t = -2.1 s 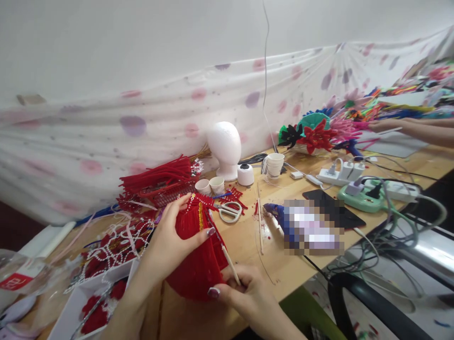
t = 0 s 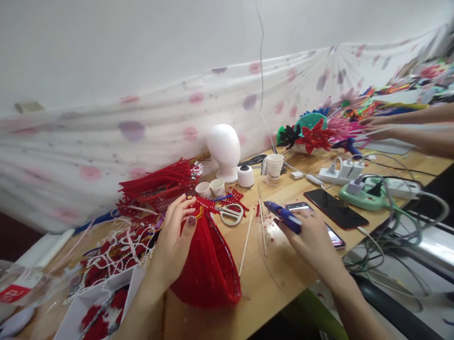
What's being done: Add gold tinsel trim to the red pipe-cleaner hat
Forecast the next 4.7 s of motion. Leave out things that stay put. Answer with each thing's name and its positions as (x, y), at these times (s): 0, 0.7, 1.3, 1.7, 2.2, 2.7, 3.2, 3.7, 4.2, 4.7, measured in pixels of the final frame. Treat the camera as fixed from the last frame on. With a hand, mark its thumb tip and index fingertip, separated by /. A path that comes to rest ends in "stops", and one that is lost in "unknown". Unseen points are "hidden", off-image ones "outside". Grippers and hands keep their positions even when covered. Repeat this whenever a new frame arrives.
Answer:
red pipe-cleaner hat: (206, 260) (196, 260) (196, 261) (197, 260) (197, 260) (197, 260) (199, 259) stops
blue hot glue gun: (285, 217) (236, 210) (236, 211) (233, 209) (243, 218) (250, 227) (254, 237) (253, 229) (257, 236) (258, 238)
left hand: (192, 213)/(197, 202) (186, 206)/(198, 198) (187, 205)/(199, 198) (187, 206)/(199, 198) (187, 206)/(199, 199) (186, 205)/(199, 198) (195, 210)/(201, 199) (199, 217)/(204, 199) (203, 217)/(205, 200) (204, 218)/(206, 201)
right hand: (276, 218)/(277, 221) (226, 214)/(241, 231) (227, 217)/(230, 225) (224, 213)/(230, 226) (231, 224)/(234, 231) (237, 237)/(237, 241) (240, 248)/(252, 255) (240, 238)/(256, 251) (242, 246)/(260, 257) (242, 249)/(260, 260)

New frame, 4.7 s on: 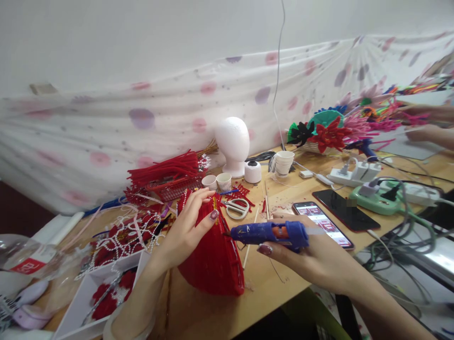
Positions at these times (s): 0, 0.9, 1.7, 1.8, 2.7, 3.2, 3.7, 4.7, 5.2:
blue hot glue gun: (271, 233) (286, 302) (315, 215) (310, 213) (292, 220) (295, 223) stops
wooden stick: (248, 246) (248, 246) (248, 246) (248, 246) (248, 246) (250, 243) (254, 250) (262, 266) (305, 292)
left hand: (215, 210)/(216, 194) (220, 220)/(214, 194) (218, 218)/(215, 208) (217, 216)/(216, 209) (216, 219)/(212, 205) (218, 220)/(207, 196) (220, 239)/(215, 199) (218, 243)/(213, 198) (219, 246)/(214, 199)
right hand: (255, 243)/(272, 255) (266, 310)/(278, 303) (301, 213)/(300, 227) (297, 211)/(296, 225) (290, 222)/(299, 217) (248, 232)/(249, 218) unknown

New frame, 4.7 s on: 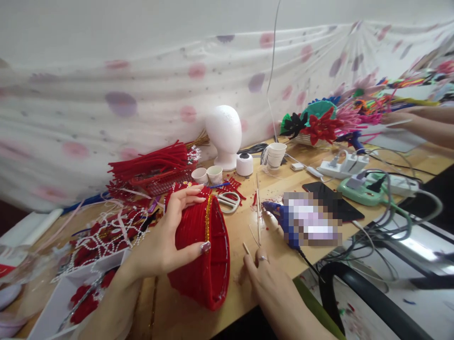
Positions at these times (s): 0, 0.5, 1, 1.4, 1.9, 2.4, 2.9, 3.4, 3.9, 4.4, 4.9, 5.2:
red pipe-cleaner hat: (199, 247) (198, 247) (200, 246) (204, 248) (204, 249) (204, 249) (202, 249) (201, 249) (199, 249) (197, 250) (193, 254) (193, 256)
wooden stick: (251, 259) (291, 288) (331, 228) (258, 212) (262, 225) (265, 226) (267, 231) (265, 230) (267, 234) (259, 235) (259, 238) (260, 243)
left hand: (204, 241)/(199, 193) (204, 244)/(200, 194) (205, 245)/(203, 195) (208, 254)/(208, 201) (208, 258)/(210, 205) (208, 258)/(211, 204) (210, 259)/(213, 204) (210, 258)/(213, 203) (209, 255)/(211, 202) (200, 218)/(208, 197) stops
right hand: (263, 268)/(246, 259) (272, 256)/(253, 253) (290, 208)/(255, 221) (239, 201)/(237, 197) (234, 219)/(237, 212) (237, 211)/(227, 219) (231, 223)/(242, 234) (236, 223)/(233, 233) (231, 221)/(241, 242) (229, 226)/(231, 226) (225, 220)/(227, 235) (225, 230)/(237, 245)

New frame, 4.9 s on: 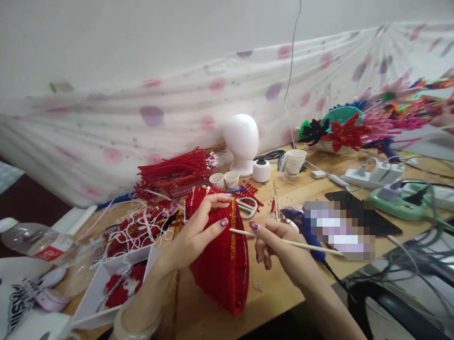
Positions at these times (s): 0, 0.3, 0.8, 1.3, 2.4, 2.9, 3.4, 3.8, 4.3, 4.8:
wooden stick: (285, 242) (286, 246) (280, 245) (280, 243) (280, 251) (292, 263) (292, 268) (284, 248) (272, 242) (272, 264)
left hand: (225, 219)/(230, 200) (226, 219)/(230, 201) (228, 222)/(229, 201) (233, 230)/(230, 201) (233, 235)/(231, 200) (230, 232)/(228, 199) (235, 253)/(230, 201) (212, 203)/(223, 202) (215, 204)/(224, 209) (216, 203)/(215, 218)
right hand: (249, 223)/(249, 238) (249, 232)/(259, 248) (248, 237)/(254, 239) (255, 224)/(270, 260) (258, 244)/(268, 262) (256, 256)/(267, 265) (261, 247)/(267, 278) (265, 244)/(270, 250) (252, 236)/(258, 246) (250, 259)/(255, 268)

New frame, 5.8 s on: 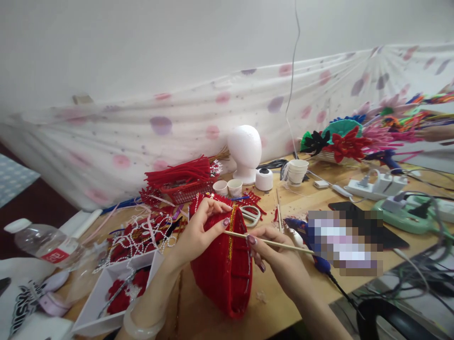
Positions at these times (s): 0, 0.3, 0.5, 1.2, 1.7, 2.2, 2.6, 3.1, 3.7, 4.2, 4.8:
wooden stick: (270, 242) (272, 232) (275, 240) (283, 277) (278, 233) (271, 240) (276, 245) (278, 246) (291, 231) (272, 250) (279, 254)
left hand: (229, 219)/(219, 216) (232, 227)/(222, 212) (234, 232)/(223, 211) (229, 240)/(228, 219) (216, 204)/(225, 207) (215, 205)/(222, 209) (228, 211)/(221, 206) (227, 219)/(221, 206) (230, 225)/(223, 204) (230, 228)/(226, 208) (230, 228)/(227, 209)
right hand: (250, 233)/(248, 241) (269, 218)/(260, 236) (258, 230)/(261, 243) (257, 271)/(253, 270) (271, 215)/(261, 223) (254, 227)/(252, 233) (250, 238)/(251, 233) (254, 228)/(250, 235) (283, 210)/(264, 207) (247, 224)/(241, 225) (255, 226)/(249, 231)

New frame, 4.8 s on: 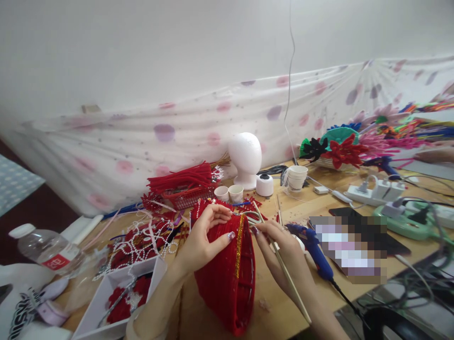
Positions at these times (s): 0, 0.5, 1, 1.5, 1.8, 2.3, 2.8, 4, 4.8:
red pipe-cleaner hat: (225, 268) (224, 267) (224, 266) (222, 268) (222, 268) (222, 260) (220, 263) (220, 257) (228, 246)
wooden stick: (281, 260) (292, 276) (290, 274) (267, 237) (268, 238) (261, 290) (255, 295) (252, 291) (264, 288)
left hand: (233, 233)/(229, 214) (236, 231)/(237, 220) (240, 234)/(234, 218) (235, 231)/(229, 222) (232, 234)/(226, 225) (232, 227)/(229, 216) (239, 243)/(232, 214) (232, 257)/(233, 211) (239, 249)/(249, 253)
right hand: (257, 231)/(251, 236) (265, 244)/(276, 268) (269, 242)/(263, 237) (258, 233)/(250, 226) (258, 229)/(259, 242) (232, 314)/(234, 292) (233, 306)/(229, 301) (230, 301)/(226, 305) (242, 282)/(239, 288)

